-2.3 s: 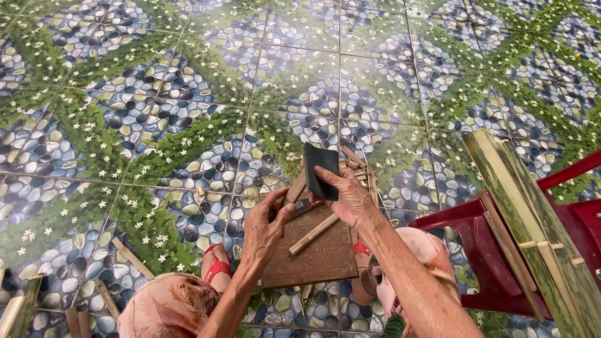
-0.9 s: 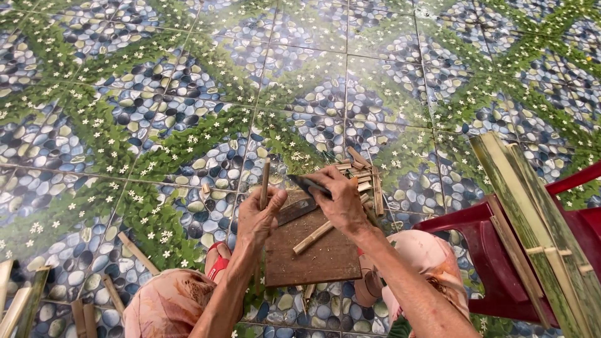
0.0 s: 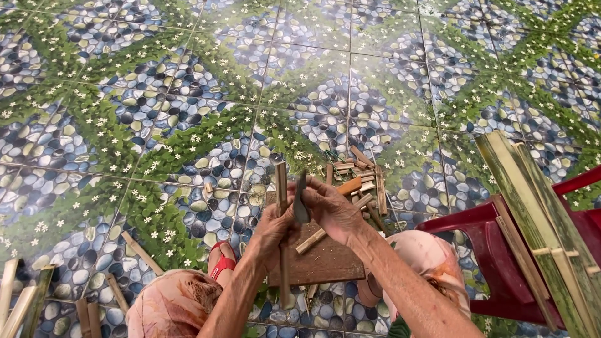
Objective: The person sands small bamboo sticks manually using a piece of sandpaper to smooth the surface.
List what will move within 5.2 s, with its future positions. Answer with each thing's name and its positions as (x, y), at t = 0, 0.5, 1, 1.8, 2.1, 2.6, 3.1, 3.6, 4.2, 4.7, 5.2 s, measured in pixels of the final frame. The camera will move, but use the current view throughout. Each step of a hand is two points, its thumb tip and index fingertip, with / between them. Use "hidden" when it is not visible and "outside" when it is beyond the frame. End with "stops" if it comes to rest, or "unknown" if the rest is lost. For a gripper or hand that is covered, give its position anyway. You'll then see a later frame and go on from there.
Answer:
dark folded sandpaper: (300, 200) (305, 187) (327, 159) (314, 176) (314, 176) (311, 175) (359, 159) (320, 186) (331, 166) (277, 259) (279, 252)
flat bamboo stick: (284, 230) (263, 204) (296, 192) (301, 202) (298, 202) (294, 201) (288, 201) (253, 189) (273, 241) (260, 225) (269, 223)
left hand: (298, 201)/(300, 210) (282, 193)/(281, 196) (289, 194)/(298, 196) (299, 200)/(303, 218) (297, 196)/(302, 217) (299, 199)/(298, 217) (269, 216)/(267, 208) (225, 177)/(234, 170) (276, 197)/(273, 180) (238, 184)/(256, 166) (245, 184)/(257, 171)
right hand: (303, 192)/(295, 183) (306, 190)/(309, 182) (329, 166)/(329, 168) (318, 185)/(315, 185) (317, 185)/(314, 183) (312, 185)/(309, 182) (355, 163)/(357, 161) (316, 190)/(318, 187) (332, 173)/(331, 169) (283, 262)/(279, 251) (278, 258)/(285, 261)

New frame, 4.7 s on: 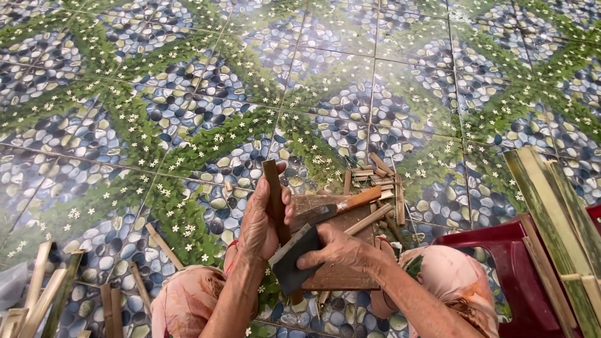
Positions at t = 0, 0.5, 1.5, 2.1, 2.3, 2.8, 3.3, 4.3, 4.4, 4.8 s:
dark folded sandpaper: (295, 258) (297, 251) (307, 235) (344, 176) (340, 177) stops
flat bamboo stick: (281, 223) (290, 221) (302, 204) (313, 202) (314, 203) (317, 209) (316, 205) (318, 208) stops
left hand: (263, 181)/(281, 165) (269, 182)/(281, 170) (304, 198)/(310, 188) (312, 204)/(320, 213) (310, 205)/(319, 215) (317, 212)/(322, 223) (314, 208)/(319, 222) (314, 210)/(319, 224) (319, 216)/(323, 226) (318, 215)/(326, 224)
right hand: (300, 262)/(296, 251) (296, 258)/(302, 261) (304, 245)/(299, 235) (342, 181)/(344, 174) (337, 181)/(337, 174) (336, 185)/(334, 182) (341, 184)/(337, 177) (335, 184)/(329, 176) (341, 191)/(335, 193) (340, 189)/(335, 188)

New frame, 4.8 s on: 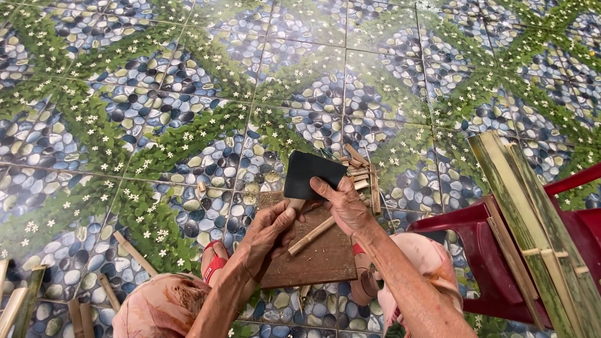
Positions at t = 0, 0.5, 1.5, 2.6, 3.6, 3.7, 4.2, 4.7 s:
left hand: (293, 212)/(301, 220) (296, 213)/(300, 225) (301, 214)/(305, 221) (301, 211)/(298, 208) (301, 210)/(304, 217) stops

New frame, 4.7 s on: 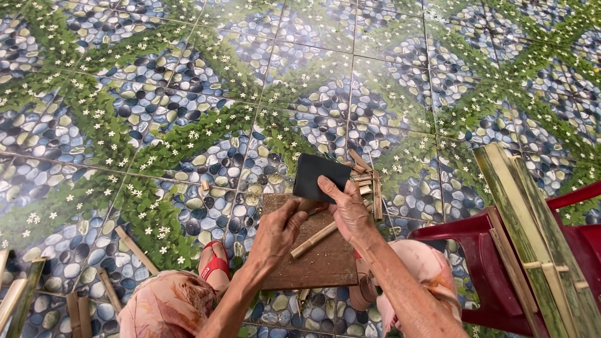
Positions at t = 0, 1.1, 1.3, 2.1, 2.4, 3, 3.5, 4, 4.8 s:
dark folded sandpaper: (320, 177) (342, 161) (344, 163) (330, 165) (300, 195) (317, 173) stops
flat bamboo stick: (303, 206) (302, 202) (302, 202) (278, 250) (276, 273) (293, 206) (296, 205) stops
left hand: (305, 209)/(308, 214) (303, 209)/(302, 210) (304, 206)/(302, 207) (297, 203)/(306, 210) (308, 219)/(310, 236) (294, 205)/(303, 220) stops
right hand: (318, 176)/(318, 176) (345, 163)/(338, 168) (347, 164)/(342, 176) (329, 176)/(328, 176) (302, 204)/(302, 195) (311, 179)/(312, 178) (313, 184)/(312, 175) (316, 188)/(303, 178) (310, 181)/(309, 177)

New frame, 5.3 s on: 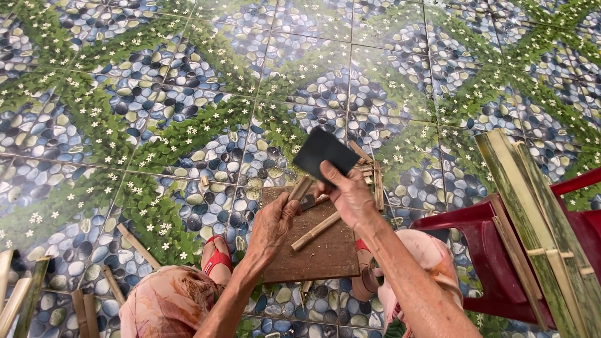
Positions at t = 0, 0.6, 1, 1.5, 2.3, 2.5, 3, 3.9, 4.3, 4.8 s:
dark folded sandpaper: (325, 156) (338, 151) (318, 162) (314, 165) (314, 158) (309, 170) (308, 170) (324, 161) (313, 166) (316, 161)
left hand: (296, 199)/(300, 215) (298, 199)/(294, 208) (296, 199)/(292, 204) (300, 202)/(298, 219) (297, 199)/(301, 214) (295, 197)/(297, 214) (297, 198)/(302, 214) (289, 198)/(296, 212) (290, 197)/(300, 214) (293, 196)/(304, 211)
right hand: (325, 161)/(323, 167) (338, 153)/(330, 158) (312, 172)/(309, 167) (312, 177)/(307, 170) (309, 169)/(304, 169) (301, 175)/(304, 168) (300, 178)/(306, 177) (326, 163)/(325, 166) (309, 169)/(307, 169) (317, 167)/(308, 169)

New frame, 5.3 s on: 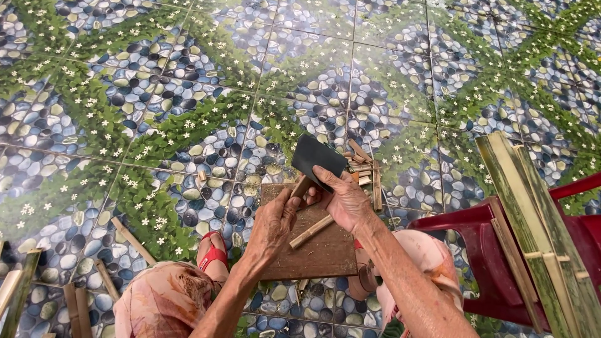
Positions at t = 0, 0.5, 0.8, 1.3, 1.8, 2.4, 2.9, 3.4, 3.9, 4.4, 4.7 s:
dark folded sandpaper: (317, 161) (315, 163) (345, 147) (333, 152) (314, 169) (315, 167) (313, 167) (336, 149) (315, 163) stops
left hand: (298, 196)/(301, 210) (303, 197)/(305, 213) (302, 198)/(306, 210) (294, 197)/(305, 209) (298, 204)/(300, 224) (296, 196)/(300, 221) (293, 193)/(298, 215) (289, 191)/(295, 211) (290, 193)/(297, 214) (302, 201)/(298, 222) (296, 197)/(297, 217)
right hand: (317, 169)/(314, 169) (313, 173)/(312, 172) (345, 151)/(339, 161) (334, 156)/(332, 166) (323, 178)/(313, 183) (318, 176)/(315, 179) (312, 177)/(308, 177) (338, 154)/(333, 162) (313, 172)/(311, 168) (317, 173)/(313, 172) (311, 173)/(308, 172)

